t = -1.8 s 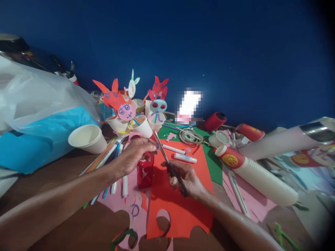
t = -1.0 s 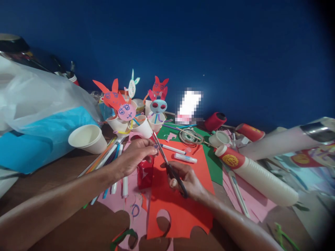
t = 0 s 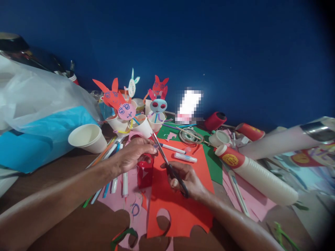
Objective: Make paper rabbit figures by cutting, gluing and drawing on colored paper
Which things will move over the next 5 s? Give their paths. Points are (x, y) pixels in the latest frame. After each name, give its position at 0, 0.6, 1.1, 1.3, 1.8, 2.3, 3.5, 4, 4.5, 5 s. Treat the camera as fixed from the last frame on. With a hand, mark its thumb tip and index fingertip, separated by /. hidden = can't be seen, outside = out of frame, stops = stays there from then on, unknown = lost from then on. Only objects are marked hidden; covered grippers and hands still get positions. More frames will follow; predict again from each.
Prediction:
black-handled scissors: (168, 165) (168, 165) (169, 166) (169, 166) (183, 151) (181, 154) (187, 154) (193, 154) (189, 157) (190, 159)
small pink paper eye cutout: (156, 147) (155, 148) (154, 149) (153, 150) (160, 153) (168, 165) (161, 148) (159, 145) stops
left hand: (157, 152)/(158, 149) (155, 152)/(155, 151) (154, 153)/(155, 152) (153, 154)/(154, 153) (162, 158)/(161, 158) (171, 170)/(167, 172) (161, 149)/(159, 150) (157, 147)/(156, 146) stops
right hand: (169, 184)/(161, 169) (169, 185)/(161, 170) (168, 186)/(162, 170) (169, 185)/(162, 170) (179, 170)/(174, 152) (169, 170)/(173, 153) (197, 169)/(192, 153) (206, 164)/(200, 155) (199, 169)/(194, 159) (199, 168)/(197, 161)

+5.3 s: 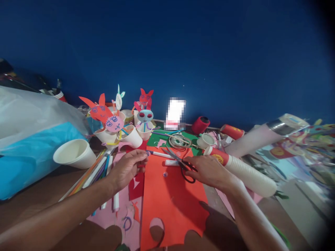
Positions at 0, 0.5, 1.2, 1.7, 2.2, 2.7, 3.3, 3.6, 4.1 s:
small pink paper eye cutout: (148, 153) (153, 171) (152, 169) (153, 166) (152, 165) (151, 163) (155, 166) (156, 167) (156, 169)
small pink paper eye cutout: (165, 174) (165, 174) hidden hidden hidden hidden (160, 167) stops
left hand: (147, 156)/(146, 155) (151, 170)/(150, 174) (152, 167)/(151, 172) (151, 162)/(151, 168) (151, 162)/(151, 167) (151, 161)/(151, 167) (155, 165)/(154, 169) (156, 166)/(155, 170) (157, 167)/(157, 171)
right hand: (188, 169)/(187, 164) (184, 166)/(181, 162) (168, 171)/(169, 172) (168, 171)/(166, 172) (169, 172)/(167, 173) (169, 172)/(166, 175) (164, 167)/(162, 167) (162, 167)/(160, 161) (162, 167)/(160, 168)

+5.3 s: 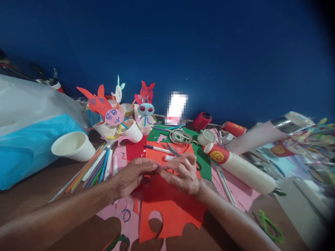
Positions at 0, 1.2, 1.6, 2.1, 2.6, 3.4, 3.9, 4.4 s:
small pink paper eye cutout: (158, 167) (157, 165) (157, 164) (155, 161) (158, 170) (152, 159) (149, 152) (150, 157)
small pink paper eye cutout: (159, 168) (158, 165) (158, 164) (159, 164) (158, 170) (148, 198) (148, 198) hidden
left hand: (158, 166)/(159, 168) (154, 166)/(156, 167) (156, 165)/(155, 168) (154, 164)/(154, 163) (158, 170)/(159, 172) (156, 163)/(157, 165) (149, 151)/(149, 151) (151, 154)/(151, 153)
right hand: (166, 172)/(157, 175) (161, 163)/(164, 169) (161, 162)/(161, 168) (161, 163)/(162, 165) (161, 168)/(162, 171) (164, 165)/(159, 165) (150, 188)/(148, 188) (149, 196)/(147, 196)

